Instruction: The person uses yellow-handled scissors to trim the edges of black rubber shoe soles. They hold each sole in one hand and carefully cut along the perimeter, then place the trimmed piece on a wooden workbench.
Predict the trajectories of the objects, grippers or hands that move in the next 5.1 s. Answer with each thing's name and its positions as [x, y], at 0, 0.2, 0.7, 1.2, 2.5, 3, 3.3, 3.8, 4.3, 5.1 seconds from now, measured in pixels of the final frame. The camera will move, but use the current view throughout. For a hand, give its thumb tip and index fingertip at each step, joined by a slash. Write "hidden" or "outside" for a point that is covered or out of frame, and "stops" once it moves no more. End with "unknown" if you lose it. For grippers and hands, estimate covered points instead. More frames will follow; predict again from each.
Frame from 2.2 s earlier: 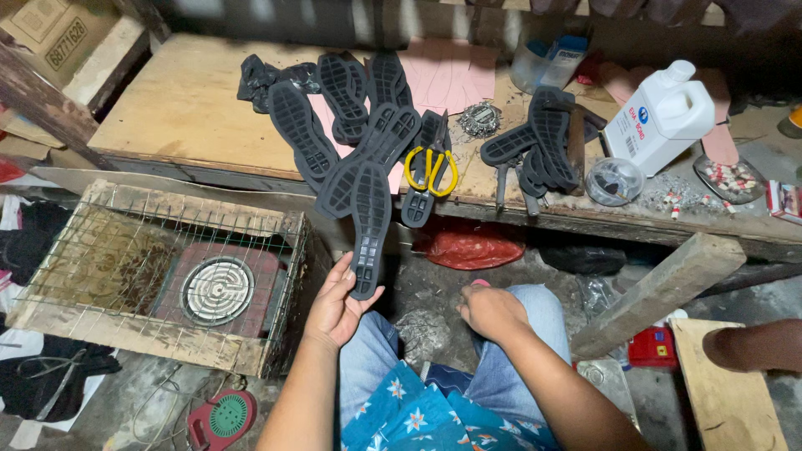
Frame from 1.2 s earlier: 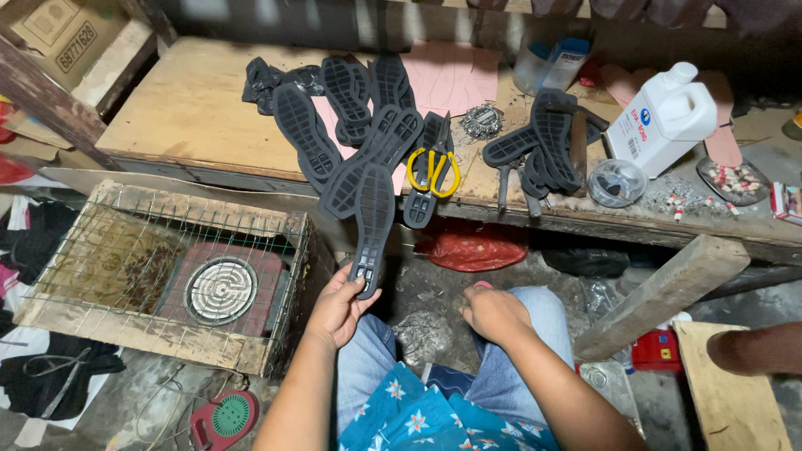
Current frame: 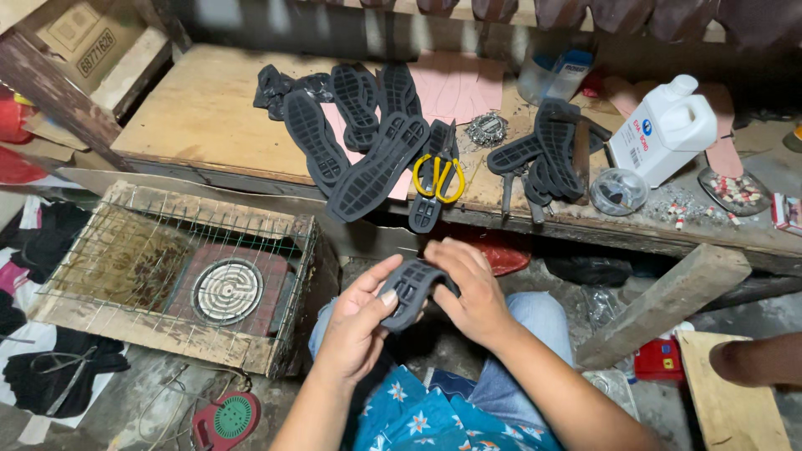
black rubber shoe sole: [416, 283] [409, 282] [383, 282] [373, 267] [373, 273] [359, 266] [352, 260] [359, 267] [379, 279] [376, 277]
yellow-handled scissors: [441, 168] [441, 168] [440, 163] [444, 162] [479, 309] [484, 342] [488, 344] [483, 345] stops
left hand: [391, 300]/[398, 263] [387, 293]/[395, 272] [379, 285]/[382, 263] [355, 259]/[352, 231] [393, 289]/[390, 259] [383, 280]/[373, 238] [388, 281]/[378, 241] [388, 284]/[376, 244] [402, 305]/[396, 258] [395, 296]/[387, 252]
right hand: [436, 289]/[432, 255] [423, 300]/[420, 277] [425, 189]/[445, 173] [437, 175]/[461, 158] [480, 335]/[453, 298] [494, 366]/[460, 349] [492, 366]/[465, 348] [485, 364]/[463, 347] [484, 364]/[452, 350] [495, 361]/[453, 348]

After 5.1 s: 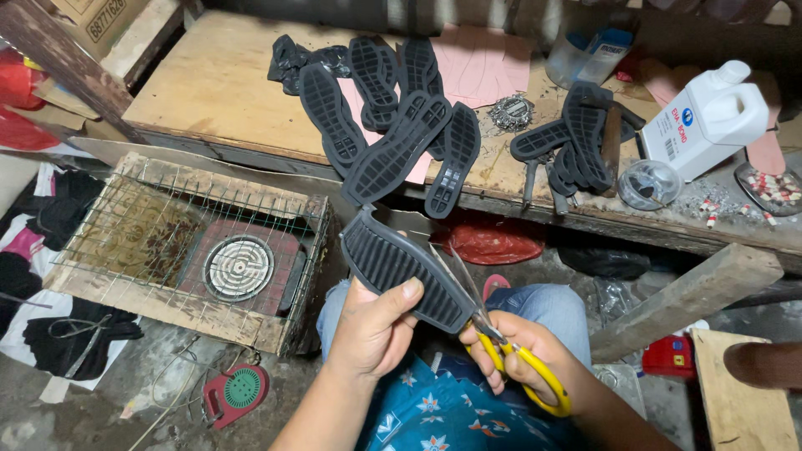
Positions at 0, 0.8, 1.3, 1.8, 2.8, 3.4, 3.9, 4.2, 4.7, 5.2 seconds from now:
black rubber shoe sole: [395, 266] [380, 259] [460, 280] [421, 284] [433, 326] [434, 322] [435, 320] [418, 308] [413, 323] [414, 321]
yellow-handled scissors: [499, 341] [495, 337] [531, 268] [500, 302] [495, 326] [493, 314] [495, 303] [500, 280] [497, 286] [493, 291]
left hand: [414, 286]/[406, 240] [405, 277]/[393, 236] [458, 363]/[426, 354] [429, 294]/[429, 269] [421, 306]/[439, 301] [407, 284]/[436, 284] [414, 272]/[442, 282] [424, 259]/[425, 252] [432, 281]/[441, 271] [431, 280]/[439, 267]
right hand: [514, 358]/[469, 340] [493, 355]/[478, 334] [490, 293]/[506, 260] [486, 330]/[492, 286] [493, 356]/[508, 317] [490, 346]/[506, 302] [489, 332]/[507, 290] [495, 310]/[513, 273] [492, 319]/[509, 273] [493, 323]/[503, 278]

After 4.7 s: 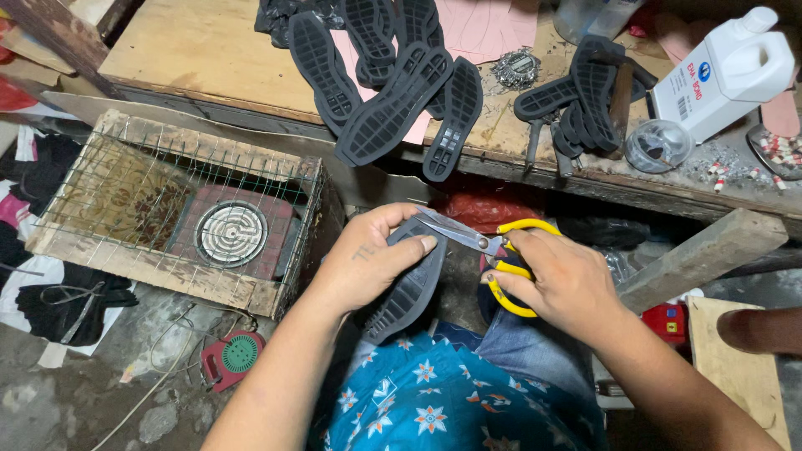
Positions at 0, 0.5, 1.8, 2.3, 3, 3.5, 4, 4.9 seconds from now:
black rubber shoe sole: [411, 286] [412, 283] [376, 243] [375, 244] [370, 244] [371, 241] [380, 244] [388, 239]
yellow-handled scissors: [497, 249] [494, 254] [486, 279] stops
left hand: [431, 243]/[440, 233] [430, 242]/[438, 229] [418, 261]/[425, 226] [407, 255]/[421, 226] [401, 255]/[416, 225] [403, 253]/[414, 224] [415, 264]/[422, 239] [382, 218]/[372, 198]
right hand: [491, 282]/[510, 236] [492, 287]/[504, 241] [472, 320]/[487, 265] [480, 318]/[498, 274] [487, 319]/[501, 271] [488, 317]/[502, 269] [493, 313]/[503, 268] [472, 308]/[475, 276]

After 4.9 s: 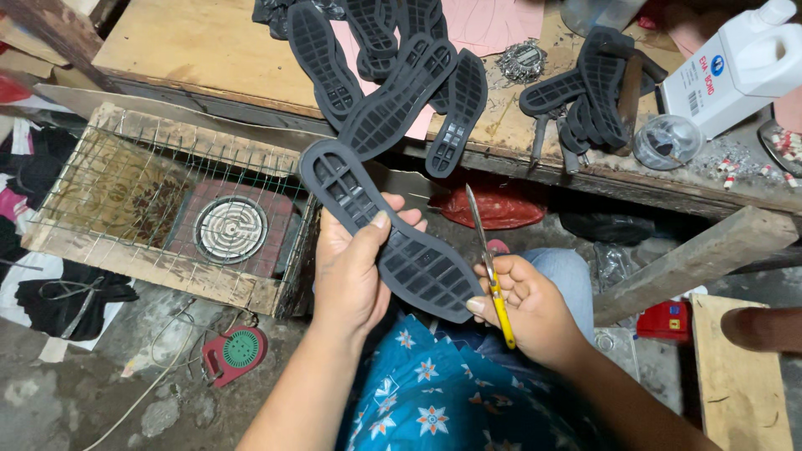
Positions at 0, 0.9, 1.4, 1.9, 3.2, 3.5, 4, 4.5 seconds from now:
black rubber shoe sole: [390, 238] [397, 242] [429, 245] [438, 258] [375, 228] stops
yellow-handled scissors: [494, 283] [489, 274] [484, 263] [497, 273] [501, 295] [502, 298] [506, 298] [513, 327]
left hand: [384, 217]/[374, 196] [326, 205]/[389, 183] [376, 226]/[424, 203] [400, 237]/[432, 211] [392, 254]/[397, 218] [393, 254]/[396, 217] [395, 260]/[403, 220] [398, 259]/[403, 221]
right hand: [475, 307]/[478, 275] [483, 297]/[483, 267] [482, 288]/[492, 249] [488, 290]/[483, 260] [496, 337]/[509, 282] [495, 342]/[508, 288] [515, 342]/[511, 287] [516, 357]/[492, 328]

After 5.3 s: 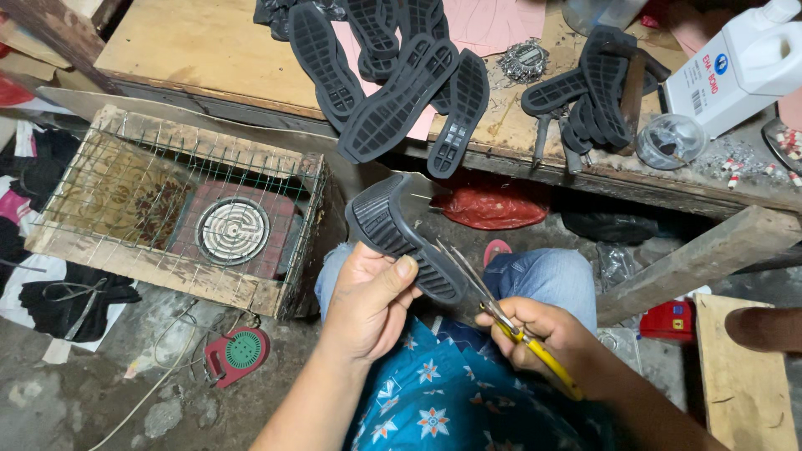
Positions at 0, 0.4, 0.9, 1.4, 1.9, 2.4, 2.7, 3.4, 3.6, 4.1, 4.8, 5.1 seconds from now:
black rubber shoe sole: [392, 233] [398, 240] [387, 236] [386, 236] [400, 237] [472, 280] [437, 277] [441, 281] [441, 282] [435, 301] [422, 305] [423, 301]
yellow-handled scissors: [511, 328] [514, 329] [503, 322] [499, 321] [507, 285] [524, 246] [512, 271] [500, 279] stops
left hand: [413, 258]/[416, 230] [414, 267]/[417, 231] [395, 247]/[402, 219] [393, 246]/[399, 214] [408, 253]/[413, 223] [477, 320]/[464, 248] [425, 280]/[436, 222] [391, 265]/[416, 216] [394, 264]/[418, 216] [391, 260]/[429, 228] stops
right hand: [509, 358]/[484, 325] [514, 352]/[492, 327] [511, 349]/[471, 322] [504, 342]/[475, 322] [496, 327]/[490, 281] [493, 283]/[506, 245] [491, 306]/[504, 251] [493, 313]/[510, 271] [499, 314]/[512, 272] [497, 310]/[514, 266] [499, 314]/[514, 266] [500, 316]/[518, 270]

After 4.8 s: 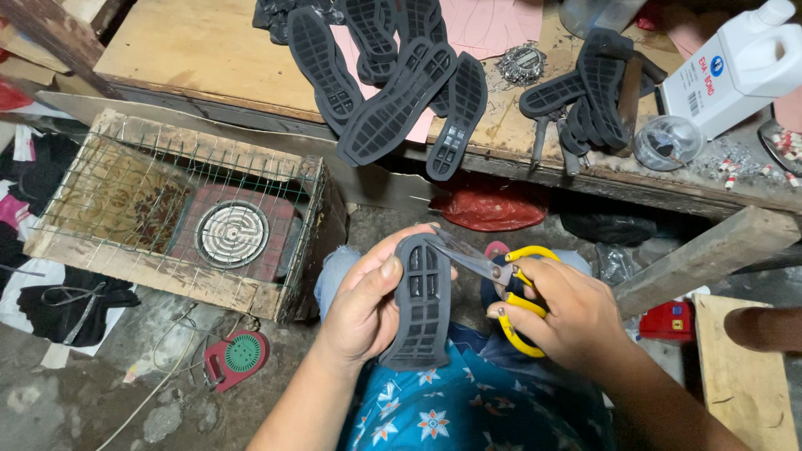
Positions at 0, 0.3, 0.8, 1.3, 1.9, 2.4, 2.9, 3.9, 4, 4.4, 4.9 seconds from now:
black rubber shoe sole: [422, 307] [423, 303] [415, 313] [411, 314] [401, 325] [426, 298] [435, 309] [341, 246] [348, 246] [344, 247] [348, 242]
yellow-handled scissors: [505, 278] [505, 279] [508, 278] [510, 276] [510, 286] [507, 285] [521, 280] [496, 256] [497, 257] stops
left hand: [391, 261]/[430, 232] [393, 264]/[430, 233] [395, 261]/[435, 240] [390, 258]/[437, 240] [395, 254]/[436, 251] [395, 264]/[432, 237] [427, 265]/[457, 264] [378, 231]/[370, 198] [380, 232]/[369, 199] [379, 232]/[368, 200] [385, 235]/[381, 204]
right hand: [499, 315]/[513, 268] [499, 318]/[517, 271] [501, 317]/[516, 269] [505, 315]/[519, 267] [504, 325]/[521, 279] [502, 322]/[517, 275] [504, 324]/[506, 273] [486, 297]/[507, 248] [484, 295]/[506, 245] [484, 299]/[499, 256] [491, 305]/[511, 255]

